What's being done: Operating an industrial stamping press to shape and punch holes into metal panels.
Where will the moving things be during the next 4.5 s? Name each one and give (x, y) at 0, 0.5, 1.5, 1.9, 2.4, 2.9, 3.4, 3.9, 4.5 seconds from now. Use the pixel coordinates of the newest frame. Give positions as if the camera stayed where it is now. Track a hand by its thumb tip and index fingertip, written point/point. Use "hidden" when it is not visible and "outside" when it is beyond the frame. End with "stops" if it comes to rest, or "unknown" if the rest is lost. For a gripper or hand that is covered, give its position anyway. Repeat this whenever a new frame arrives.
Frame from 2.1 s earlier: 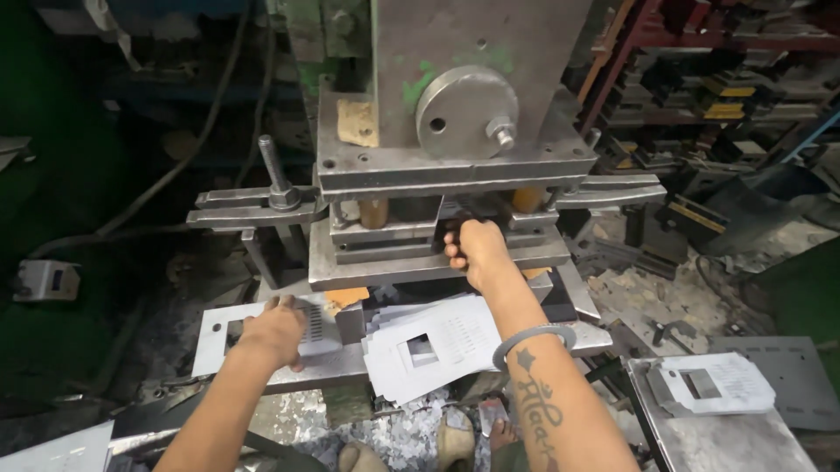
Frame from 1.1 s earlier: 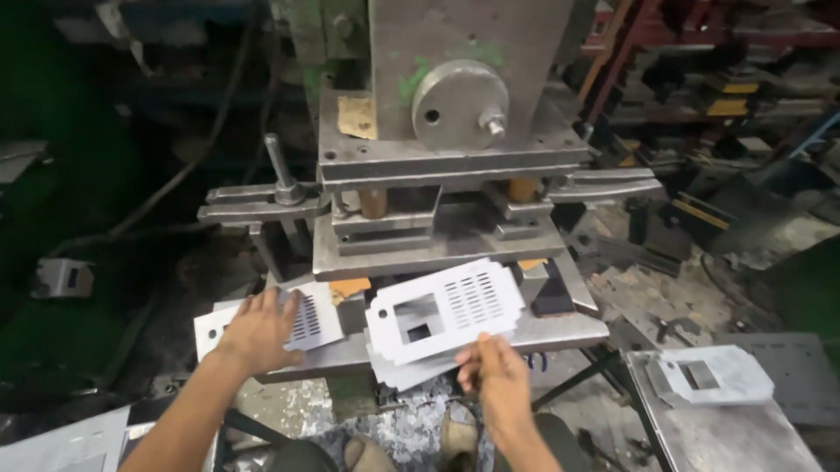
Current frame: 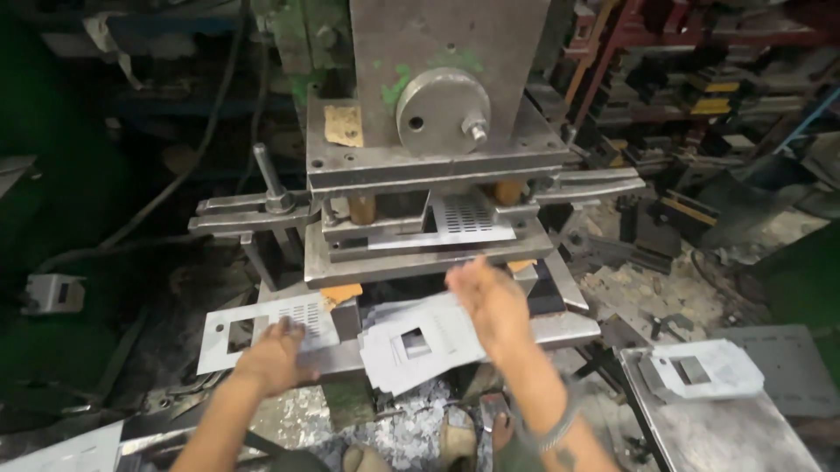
slotted metal panel: (441, 226) (445, 215) (447, 222) (437, 234) (441, 334) stops
slotted metal panel: (268, 332) (268, 332) (268, 332) (268, 332) (286, 342) (277, 340) (274, 333) (375, 426) (453, 215)
left hand: (320, 374)/(299, 319) (316, 392)/(303, 323) (328, 380)/(305, 322) (328, 375)/(300, 343) (294, 378)/(304, 303) (290, 388)/(297, 303) (288, 383)/(283, 299) outside/(366, 385) (311, 367)/(294, 303)
right hand: (482, 263)/(468, 270) (448, 226)/(436, 231) (456, 230)/(445, 224) (465, 241)/(464, 252) (464, 393)/(457, 415) (490, 418)/(495, 423) (499, 403)/(516, 405) (394, 430)/(401, 405) (468, 260)/(458, 258)

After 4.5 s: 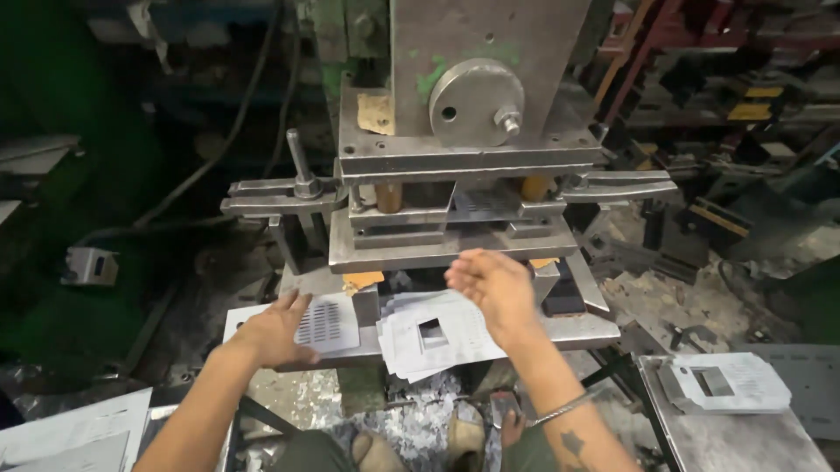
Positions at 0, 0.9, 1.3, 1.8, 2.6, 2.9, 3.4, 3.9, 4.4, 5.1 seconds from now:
slotted metal panel: (466, 210) (461, 215) (464, 215) (463, 218) (453, 326) stops
slotted metal panel: (291, 328) (291, 328) (291, 328) (291, 328) (288, 384) (434, 365) (450, 221) (452, 214) (460, 210) (466, 212)
left hand: (317, 355)/(302, 291) (300, 377)/(317, 301) (302, 379)/(314, 287) (298, 380)/(313, 292) (316, 425)/(299, 337) (391, 453)/(386, 346) (357, 365)/(319, 303) (301, 366)/(311, 314) (304, 371)/(304, 306) (308, 370)/(308, 315)
right hand: (479, 256)/(469, 254) (472, 228)/(466, 224) (474, 224)/(468, 224) (477, 224)/(470, 221) (472, 375)/(457, 387) (432, 379)/(427, 379) (495, 249)/(488, 252) (466, 215)/(458, 228) (468, 218)/(463, 220) (466, 224)/(460, 223)

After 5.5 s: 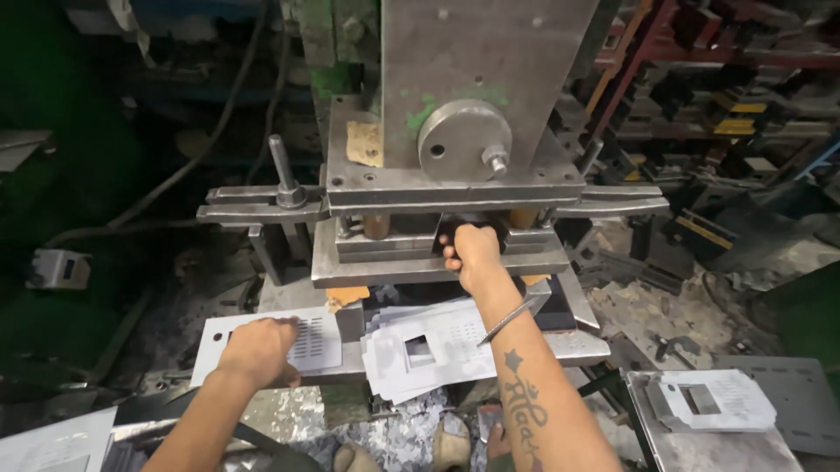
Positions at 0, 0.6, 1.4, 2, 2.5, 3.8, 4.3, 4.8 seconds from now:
slotted metal panel: (450, 228) (451, 303) (437, 344) stops
slotted metal panel: (266, 345) (266, 345) (378, 428) (456, 273) (464, 226) (450, 224) stops
left hand: (290, 383)/(282, 344) (290, 395)/(291, 311) outside/(360, 383) (300, 384)/(301, 313) (291, 386)/(301, 326) stops
right hand: (458, 235)/(450, 231) (491, 334)/(485, 347) (397, 428)/(402, 402) (496, 266)/(491, 266) (464, 251)/(451, 255) (457, 230)/(453, 233) (459, 230)/(455, 236) (461, 229)/(451, 229)

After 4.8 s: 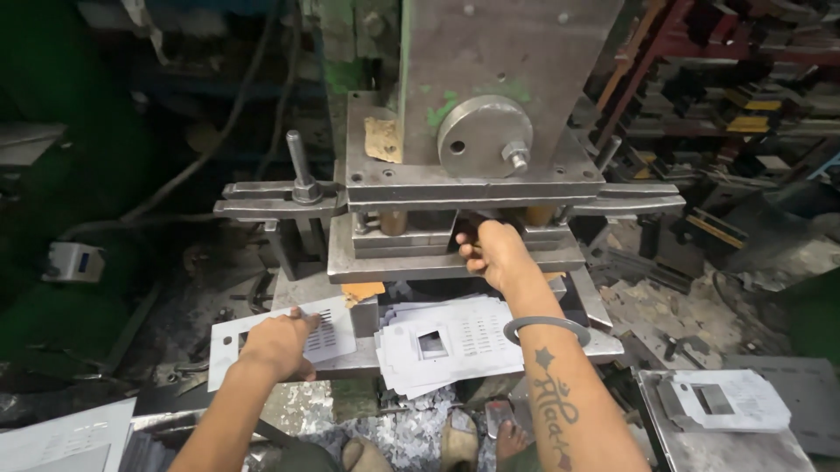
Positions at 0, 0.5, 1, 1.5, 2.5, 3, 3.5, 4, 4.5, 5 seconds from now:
slotted metal panel: (469, 226) (452, 306) (446, 346) (446, 346) (446, 346) (446, 346) (446, 346) hidden hidden hidden
slotted metal panel: (282, 341) (280, 365) (321, 388) (455, 236) (466, 222) (466, 223) (462, 227) (448, 343) hidden hidden
stack of notched metal panels: (450, 344) (450, 344) (450, 344) (450, 344) (450, 344) (450, 344) (450, 344) (450, 344) (446, 347) (456, 404)
left hand: (304, 379)/(314, 319) (293, 401)/(312, 339) (316, 426)/(333, 383) (322, 378)/(300, 315) (316, 380)/(302, 355) (316, 379)/(305, 358) (310, 376)/(301, 355) (382, 388)/(370, 379) (469, 319)/(438, 306) (438, 390)/(409, 373)
right hand: (474, 226)/(465, 226) (489, 331)/(476, 347) (393, 408)/(378, 388) (500, 249)/(490, 251) (473, 234)/(468, 230) (472, 236)/(467, 231) (471, 223)/(469, 222) (489, 382)/(478, 405) (472, 394)/(449, 406) (465, 381)/(454, 378)

